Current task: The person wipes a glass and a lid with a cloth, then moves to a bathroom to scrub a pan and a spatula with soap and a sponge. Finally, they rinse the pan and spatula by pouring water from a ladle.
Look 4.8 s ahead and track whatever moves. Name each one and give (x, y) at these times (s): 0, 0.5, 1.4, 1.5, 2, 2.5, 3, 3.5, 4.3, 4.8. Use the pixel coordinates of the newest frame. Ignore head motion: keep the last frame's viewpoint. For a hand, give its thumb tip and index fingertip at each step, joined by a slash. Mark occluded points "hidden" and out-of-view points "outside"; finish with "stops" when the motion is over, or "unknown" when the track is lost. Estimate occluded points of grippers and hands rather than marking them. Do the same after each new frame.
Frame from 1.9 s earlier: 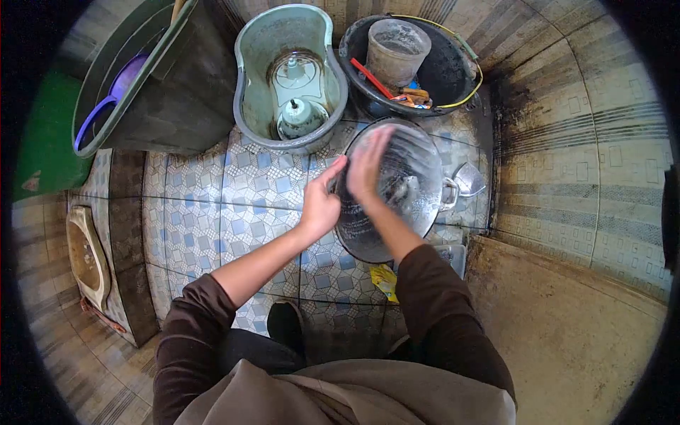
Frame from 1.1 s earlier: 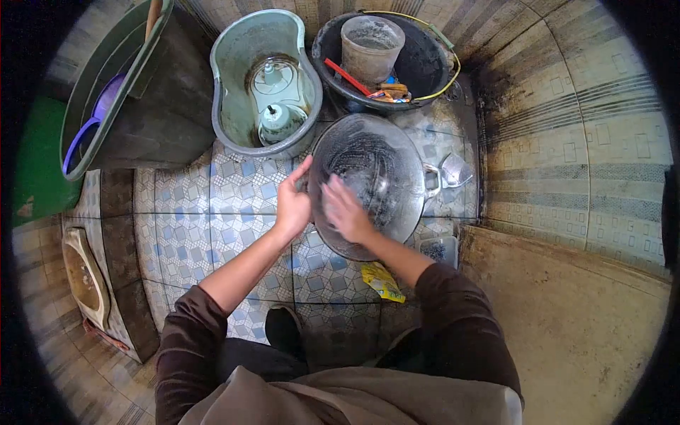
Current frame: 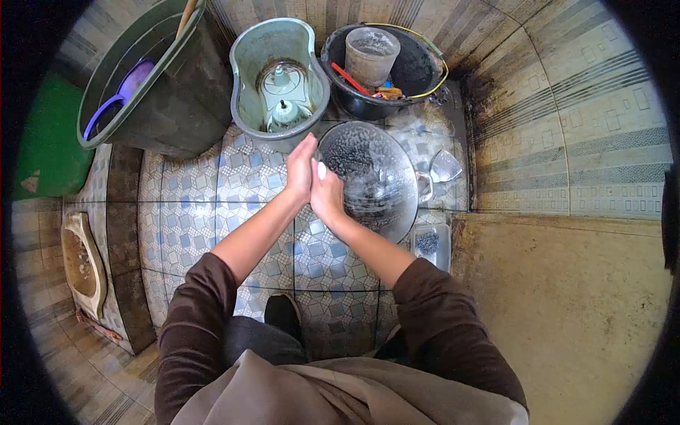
soapy sponge: (322, 172) (429, 227) hidden hidden hidden (423, 261) stops
yellow dish soap pouch: (381, 268) (381, 268) (420, 260) (417, 260) (410, 272) (409, 288) (408, 289) (404, 293) (378, 265) (378, 265)
purple plastic water ladle: (132, 85) (132, 85) (132, 85) (132, 85) (132, 85) (132, 85) (132, 85) (132, 85) (132, 85) (118, 84)
left hand: (312, 140)/(313, 133) (302, 169)/(311, 159) (404, 282)/(410, 275) (399, 277)/(403, 270) (396, 275)/(393, 276) (408, 283)/(404, 281) (411, 281)/(400, 284) (403, 285)/(393, 285) (93, 91)/(83, 100) (104, 98)/(96, 112)
right hand: (309, 166)/(317, 165) (425, 224)/(421, 218) (449, 245)/(438, 255) (448, 252)/(436, 260) (435, 270)/(433, 257) (414, 289)/(415, 278) (414, 275)/(412, 275) (414, 284)/(416, 285) (396, 278)/(398, 277) (405, 269)/(408, 268)

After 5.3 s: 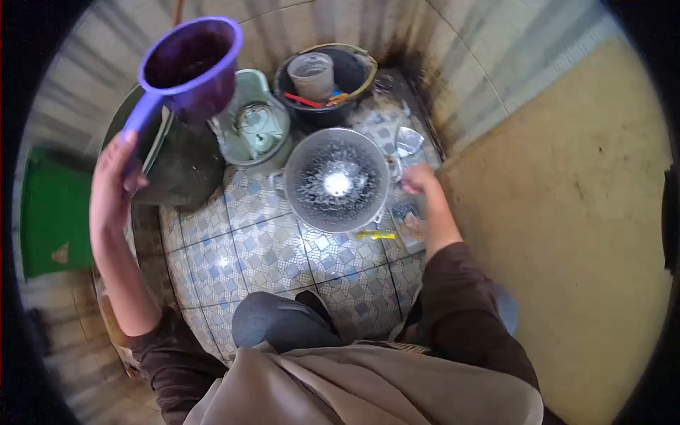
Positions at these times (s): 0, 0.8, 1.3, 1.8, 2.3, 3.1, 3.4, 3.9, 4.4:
purple plastic water ladle: (189, 72) (409, 182) (246, 98) (116, 148) (134, 167) (142, 156) stops
left hand: (130, 134)/(141, 135) (382, 218)/(373, 210) (188, 181)/(196, 182) (100, 173)/(106, 174) (122, 182)/(128, 180) (385, 189)/(394, 182) (407, 186)/(405, 180) (398, 187)/(392, 183) (413, 165)/(418, 173)
right hand: (400, 181)/(403, 181) (408, 193)/(400, 193) (406, 225)/(410, 229) (405, 224)/(414, 224) (411, 219)/(420, 217) (410, 226)/(417, 225) (411, 226)/(417, 228) (411, 221)/(427, 226) (414, 229)/(420, 232)

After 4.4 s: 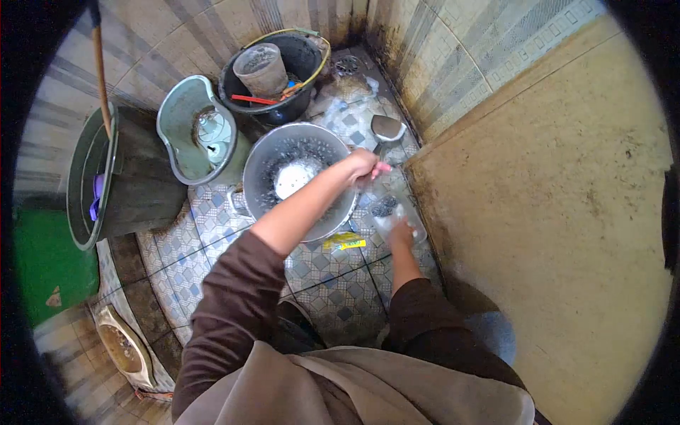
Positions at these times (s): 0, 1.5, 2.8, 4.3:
metal spatula: (375, 159) (279, 236) (299, 260) (289, 212)
soapy sponge: (399, 225) (344, 149) (333, 156) (396, 229)
left hand: (379, 160)/(385, 169) (294, 233)/(301, 232) (308, 250)/(300, 258) (290, 220)/(296, 219)
right hand: (394, 223)/(401, 225) (337, 145)/(352, 150) (326, 159)/(339, 159) (387, 221)/(394, 222)

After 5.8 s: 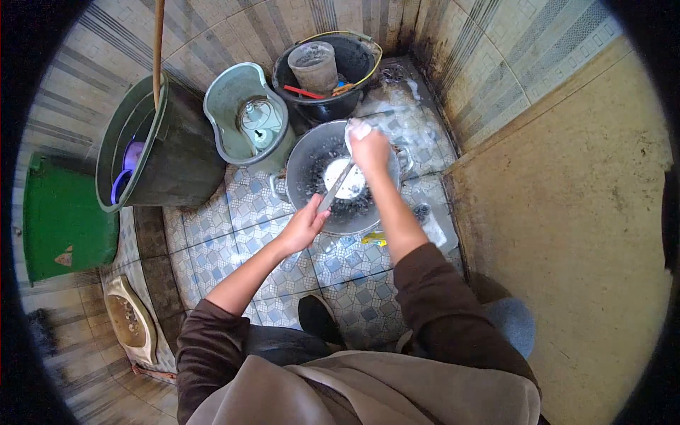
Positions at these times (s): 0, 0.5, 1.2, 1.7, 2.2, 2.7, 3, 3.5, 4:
metal spatula: (333, 191) (337, 200) (334, 180) (340, 166) (330, 190) (331, 192) (343, 207) (337, 206) (356, 207)
soapy sponge: (359, 133) (342, 168) (337, 184) (334, 224) (372, 161) (362, 140) (358, 136) (355, 157) (436, 185)
left hand: (329, 212)/(326, 209) (341, 209)/(338, 218) (334, 214)/(332, 225) (345, 159)/(352, 162) (329, 194)/(333, 199) (337, 197)/(331, 204) (344, 213)/(341, 215) (338, 213)/(337, 216) (353, 216)/(353, 221)
right hand: (352, 134)/(364, 131) (341, 147)/(334, 152) (325, 179)/(324, 181) (319, 221)/(325, 225) (359, 158)/(367, 150) (342, 141)/(356, 135) (350, 131)/(363, 134) (340, 161)/(346, 144) (430, 181)/(433, 197)

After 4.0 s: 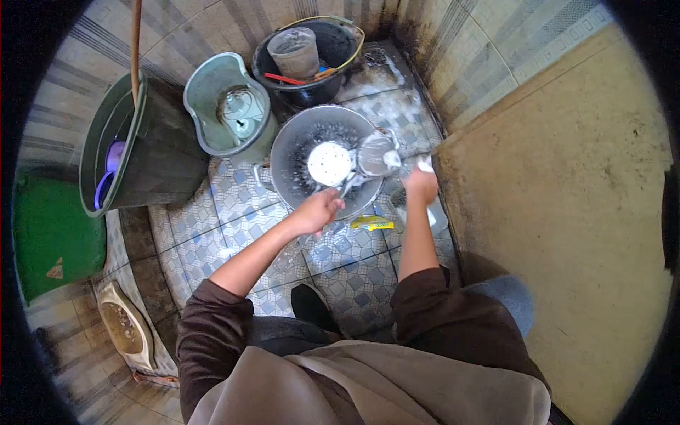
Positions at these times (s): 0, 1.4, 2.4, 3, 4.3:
metal spatula: (343, 191) (330, 194) (338, 175) (332, 162) (272, 250)
soapy sponge: (423, 167) (352, 154) (354, 154) (329, 197) (420, 220)
left hand: (341, 201)/(341, 206) (332, 200)/(336, 203) (324, 199)/(323, 209) (336, 168)/(332, 167) (267, 253)/(266, 257)
right hand: (417, 163)/(421, 179) (342, 154)/(352, 147) (364, 128)/(355, 137) (311, 189)/(321, 184) (413, 214)/(422, 212)

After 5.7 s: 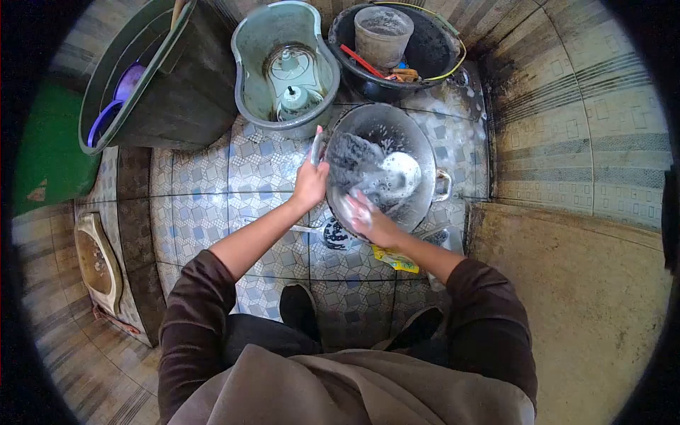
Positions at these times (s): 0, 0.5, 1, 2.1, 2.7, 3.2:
metal wok with two handles: (380, 173) (389, 164) (393, 162) (397, 167) (442, 173) (421, 172)
soapy sponge: (359, 209) (348, 152) (355, 115) (387, 207) (497, 185) (437, 258)
left hand: (325, 160)/(323, 133) (336, 161)/(329, 126) (347, 147)/(338, 123) (351, 145)/(355, 119) (423, 151)/(406, 142) (434, 128)/(425, 138)
right hand: (353, 220)/(352, 193) (345, 157)/(360, 130) (347, 115)/(363, 97) (381, 211)/(380, 191) (475, 195)/(485, 176) (429, 255)/(446, 253)

